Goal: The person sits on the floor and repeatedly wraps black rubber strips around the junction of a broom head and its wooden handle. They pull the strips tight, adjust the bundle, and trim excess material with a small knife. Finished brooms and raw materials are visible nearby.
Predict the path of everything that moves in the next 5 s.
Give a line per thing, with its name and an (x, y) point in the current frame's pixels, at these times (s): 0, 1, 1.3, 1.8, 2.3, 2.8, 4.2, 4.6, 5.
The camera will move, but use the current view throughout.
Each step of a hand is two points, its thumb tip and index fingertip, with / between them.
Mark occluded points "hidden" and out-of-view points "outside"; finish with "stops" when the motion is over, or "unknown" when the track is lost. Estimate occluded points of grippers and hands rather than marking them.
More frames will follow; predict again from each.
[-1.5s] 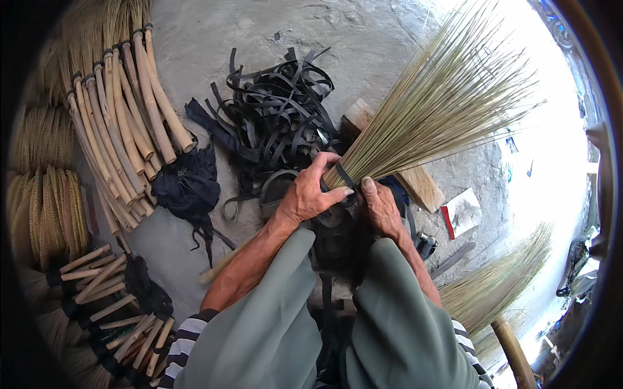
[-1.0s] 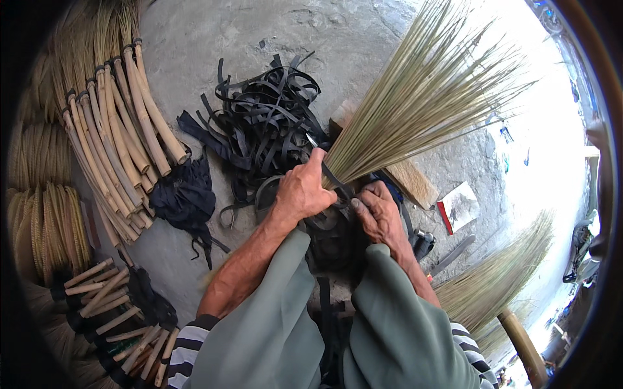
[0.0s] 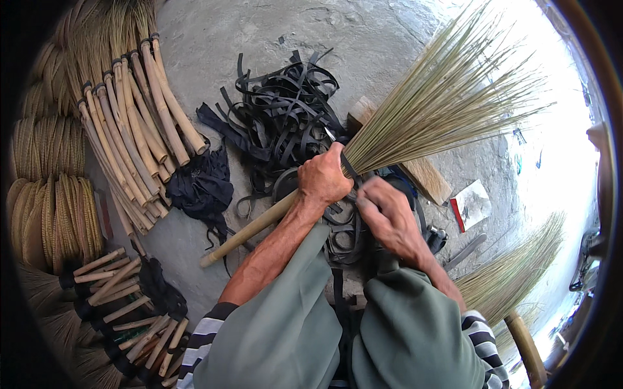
straw broom with wooden handle: (358, 156) (361, 156) (362, 168) (361, 174) (356, 155) (355, 143) (372, 150) stops
black rubber strip: (348, 165) (348, 166) (354, 178) (354, 185) (351, 166) (346, 152) (362, 164) stops
left hand: (345, 173)/(338, 152) (349, 179)/(338, 147) (351, 190)/(353, 169) (345, 190)/(360, 181) (348, 183)/(337, 148) (348, 162)/(332, 136) (373, 177)/(353, 144) (369, 176)/(352, 143) (365, 178)/(351, 146)
right hand: (360, 204)/(367, 205) (329, 129)/(338, 127) (372, 216)/(373, 212) (372, 197)/(365, 209) (366, 188)/(369, 190) (370, 164)/(363, 167) (391, 158)/(376, 128) (378, 177)/(379, 161) (371, 184)/(370, 177)

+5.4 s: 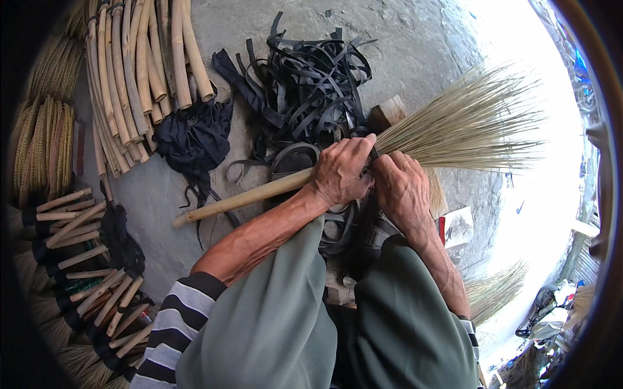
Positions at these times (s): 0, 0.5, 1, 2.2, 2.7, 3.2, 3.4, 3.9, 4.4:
straw broom with wooden handle: (387, 145) (386, 150) (384, 148) (393, 145) (393, 145) (393, 144) (393, 143) (397, 145) (402, 146)
black rubber strip: (373, 154) (374, 156) (372, 153) (382, 149) (382, 149) (382, 148) (381, 148) (387, 150) (393, 151)
left hand: (373, 171)/(373, 135) (377, 170)/(373, 136) (372, 167)/(369, 137) (387, 160)/(384, 135) (387, 161)/(384, 136) (385, 157)/(384, 133) (385, 158)/(383, 134) (391, 160)/(389, 137) (393, 161)/(390, 136)
right hand: (380, 176)/(381, 170) (389, 184)/(386, 167) (386, 182)/(381, 162) (445, 236)/(449, 234) (453, 237)/(455, 237) (455, 233)/(457, 231) (455, 233)/(455, 233) (462, 222)/(458, 225) (407, 165)/(411, 167)

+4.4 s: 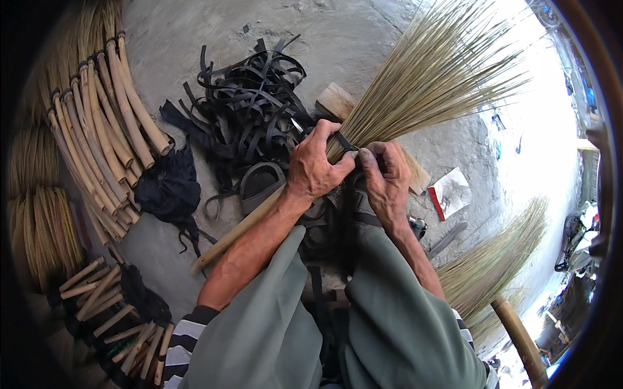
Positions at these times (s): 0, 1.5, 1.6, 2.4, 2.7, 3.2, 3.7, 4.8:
black-handled hammer: (417, 229) (417, 229) (417, 229) (416, 232) (415, 232) (434, 235) (403, 174) (387, 167)
left hand: (349, 152)/(338, 127) (347, 156)/(348, 143) (347, 156)/(347, 142) (349, 150)/(347, 141) (348, 148)/(347, 141) (349, 147)/(346, 142) (350, 148)/(346, 142) (349, 144)/(345, 134)
right hand: (362, 152)/(368, 152) (354, 158)/(363, 154) (354, 158)/(362, 154) (391, 188)/(400, 181) (407, 250)/(418, 247) (419, 255)/(432, 251) (391, 202)/(400, 190) (388, 191)/(399, 183)

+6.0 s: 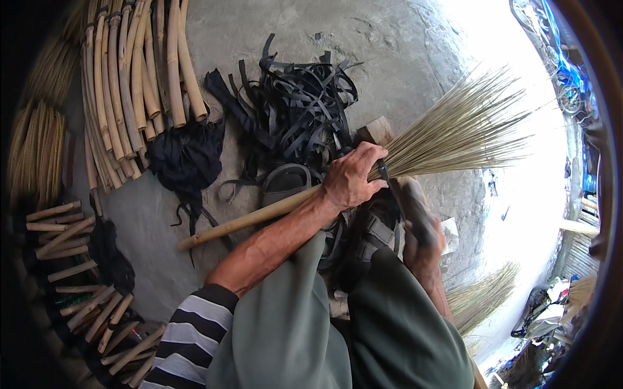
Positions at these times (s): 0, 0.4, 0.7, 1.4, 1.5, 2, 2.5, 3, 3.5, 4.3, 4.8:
straw broom with wooden handle: (394, 161) (390, 163) (396, 162) (400, 154) (399, 153) (402, 154) (405, 160) (403, 163) (400, 154) (403, 146) (410, 149)
black rubber strip: (383, 170) (379, 167) (385, 167) (388, 159) (388, 158) (390, 158) (393, 164) (392, 167) (389, 159) (394, 151) (400, 155)
black rubber strip: hidden hidden (361, 176) (365, 166) (364, 165) (366, 165) (369, 170) (371, 172) (367, 166) (370, 162) (377, 165)
black-handled hammer: (418, 214) (414, 246) (403, 269) stops
machete with orange handle: (433, 277) (433, 277) (433, 277) (433, 277) (433, 277) (475, 223) (425, 182) (391, 197) (367, 210) (355, 203) (369, 211)
left hand: (384, 182)/(384, 151) (372, 186)/(367, 146) (361, 193)/(356, 160) (362, 183)/(359, 149) (352, 184)/(349, 153) (339, 185)/(336, 168) (337, 184)/(336, 175) (333, 187)/(334, 175) (310, 196)/(312, 180) (319, 195)/(318, 180) (327, 202)/(320, 186)
right hand: (405, 220)/(415, 210) (402, 261)/(404, 264) (390, 282)/(391, 285) (402, 292)/(403, 295) (405, 293)/(405, 295) (431, 260)/(432, 257) (399, 232)/(406, 225) (389, 244)/(396, 238) (383, 251)/(388, 251) (387, 252)/(388, 250) (391, 252)/(393, 252)

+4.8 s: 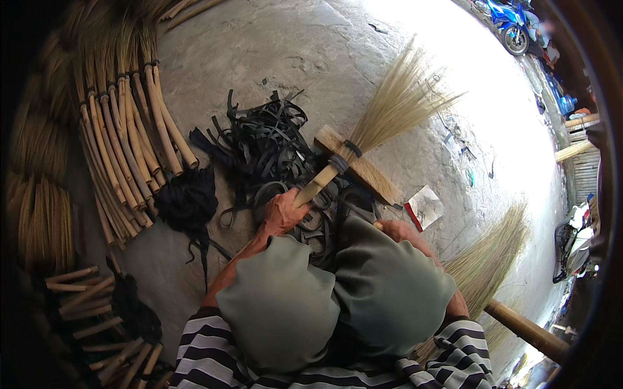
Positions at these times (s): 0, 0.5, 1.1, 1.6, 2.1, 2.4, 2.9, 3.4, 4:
straw broom with wooden handle: (359, 141) (343, 138) (341, 138) (339, 136) (334, 142) (333, 139) (331, 139) (335, 153) (339, 154)
black rubber strip: (353, 149) (337, 144) (336, 145) (334, 143) (330, 149) (328, 145) (325, 146) (329, 160) (333, 164)
black rubber strip: (338, 163) (323, 160) (322, 160) (319, 159) (315, 165) (314, 164) (314, 162) (317, 177) (319, 180)
machete with orange handle: (346, 203) (332, 199) (367, 138) (350, 165) (336, 187) (430, 219) (415, 271) hidden hidden
left hand: (308, 206)/(299, 196) (299, 201)/(287, 193) (298, 205)/(286, 200) (294, 202)/(284, 193) (293, 214)/(279, 207) (296, 209)/(283, 198) (326, 172)/(311, 151) (326, 184)/(312, 161) (326, 187)/(314, 163)
right hand: (376, 229)/(379, 230) (369, 227)/(372, 224) (359, 205)/(362, 199) (362, 228)/(365, 225) (374, 224)/(376, 220) (406, 256)/(405, 260) (391, 289)/(390, 295) (395, 223)/(394, 222) (361, 137)/(358, 140)

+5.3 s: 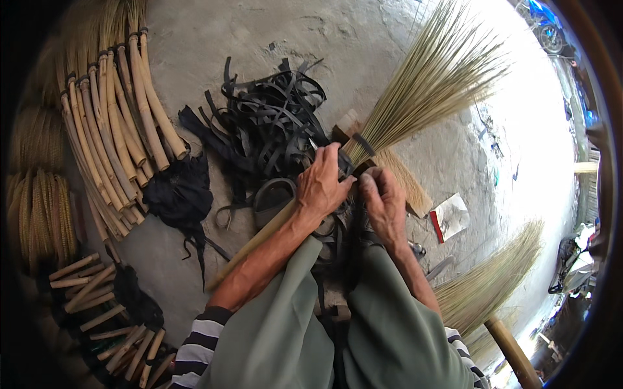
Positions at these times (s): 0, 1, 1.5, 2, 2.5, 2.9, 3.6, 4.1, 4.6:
straw broom with wooden handle: (371, 137) (374, 140) (376, 143) (375, 141) (373, 140) (365, 140) (366, 143) (369, 142) (378, 147)
left hand: (350, 180)/(336, 147) (348, 146)/(335, 161) (347, 153)/(334, 164) (344, 147)/(335, 155) (337, 147)/(331, 155) (337, 156)/(332, 151) (349, 172)/(336, 147) (352, 171)/(336, 147) (359, 175)/(346, 152)
right hand: (364, 176)/(366, 178) (350, 183)/(359, 183) (360, 176)/(346, 188) (357, 176)/(358, 186) (356, 188)/(358, 194) (455, 232)/(456, 232) (444, 220)/(447, 223) (446, 218)/(448, 222) (453, 217)/(454, 217)

